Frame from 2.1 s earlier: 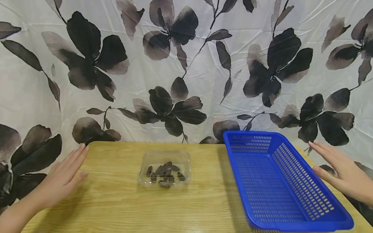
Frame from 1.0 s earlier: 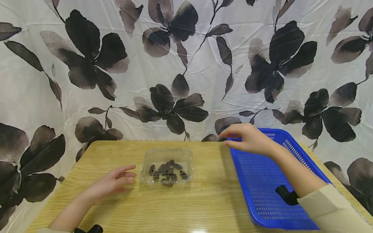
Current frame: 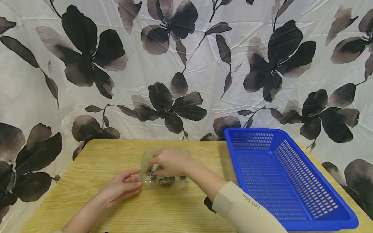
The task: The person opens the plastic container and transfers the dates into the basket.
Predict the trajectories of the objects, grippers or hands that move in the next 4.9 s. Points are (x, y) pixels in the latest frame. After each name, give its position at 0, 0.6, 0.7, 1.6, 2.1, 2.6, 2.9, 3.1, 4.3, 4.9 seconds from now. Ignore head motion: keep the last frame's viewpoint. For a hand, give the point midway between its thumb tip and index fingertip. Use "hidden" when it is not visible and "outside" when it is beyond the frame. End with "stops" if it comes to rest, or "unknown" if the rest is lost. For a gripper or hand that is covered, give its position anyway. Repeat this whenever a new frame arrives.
left hand: (136, 175) (139, 175) (137, 175) (136, 176) (136, 176) (137, 177) (137, 176) (136, 177) (174, 181) (174, 180)
right hand: (148, 171) (136, 178) (135, 178) (135, 176) (134, 176) (135, 175) (134, 178) (143, 174) (174, 175) (173, 175)

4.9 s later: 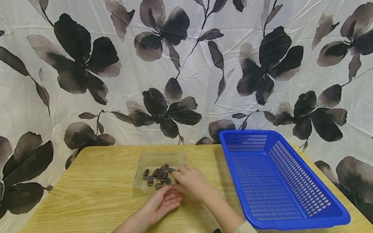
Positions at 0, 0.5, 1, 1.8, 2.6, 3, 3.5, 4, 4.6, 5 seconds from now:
clear plastic clamshell container: (162, 171) (162, 171) (162, 170) (162, 171) (162, 171) (161, 170) (162, 166) (162, 163) stops
left hand: (169, 185) (170, 186) (171, 186) (171, 186) (158, 185) (135, 183) (132, 178) stops
right hand: (169, 180) (170, 181) (171, 179) (171, 179) (167, 172) (168, 169) (176, 148) (179, 146) stops

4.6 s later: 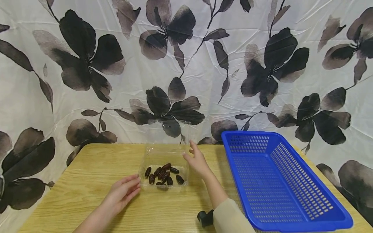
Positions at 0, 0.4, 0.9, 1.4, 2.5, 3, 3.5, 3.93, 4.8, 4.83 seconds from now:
dark brown date: (174, 170) (174, 170) (174, 170) (174, 170) hidden (171, 160) (168, 146) (182, 138) (233, 133) (234, 133)
right hand: (182, 145) (182, 146) (183, 146) (170, 159) (169, 169) (164, 158) (163, 142) (177, 134) (224, 130) (226, 130)

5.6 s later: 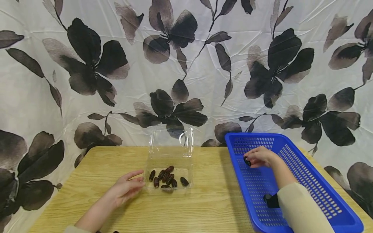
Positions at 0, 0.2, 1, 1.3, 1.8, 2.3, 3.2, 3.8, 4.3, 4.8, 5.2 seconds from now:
dark brown date: (184, 182) (184, 182) (184, 182) (184, 182) (184, 182) (184, 182) hidden hidden hidden (177, 172) (178, 166)
right hand: (239, 157) (240, 160) (234, 145) (222, 139) (191, 148) (173, 170) (173, 178) (173, 177) (175, 174) (170, 169) (170, 164)

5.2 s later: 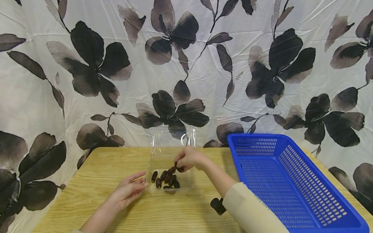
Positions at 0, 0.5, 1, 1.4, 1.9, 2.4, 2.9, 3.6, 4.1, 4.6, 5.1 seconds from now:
dark brown date: (180, 167) (182, 161) (188, 155) (196, 150) (217, 147) (244, 148) (250, 159) (251, 164) (245, 170) stops
right hand: (172, 164) (174, 157) (180, 151) (188, 146) (209, 142) (233, 144) (241, 155) (243, 161) (243, 159) (225, 138) (191, 149)

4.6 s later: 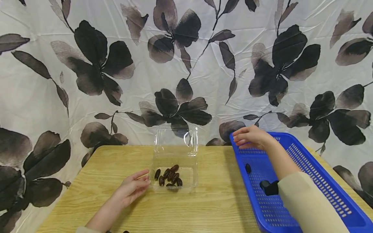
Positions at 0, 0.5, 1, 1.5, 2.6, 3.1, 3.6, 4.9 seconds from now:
dark brown date: (179, 183) (179, 183) (179, 183) (179, 183) (173, 172) (174, 159) (181, 147) (223, 134)
right hand: (228, 137) (193, 147) (176, 166) (176, 179) (169, 170) (169, 155) (175, 143) (217, 131)

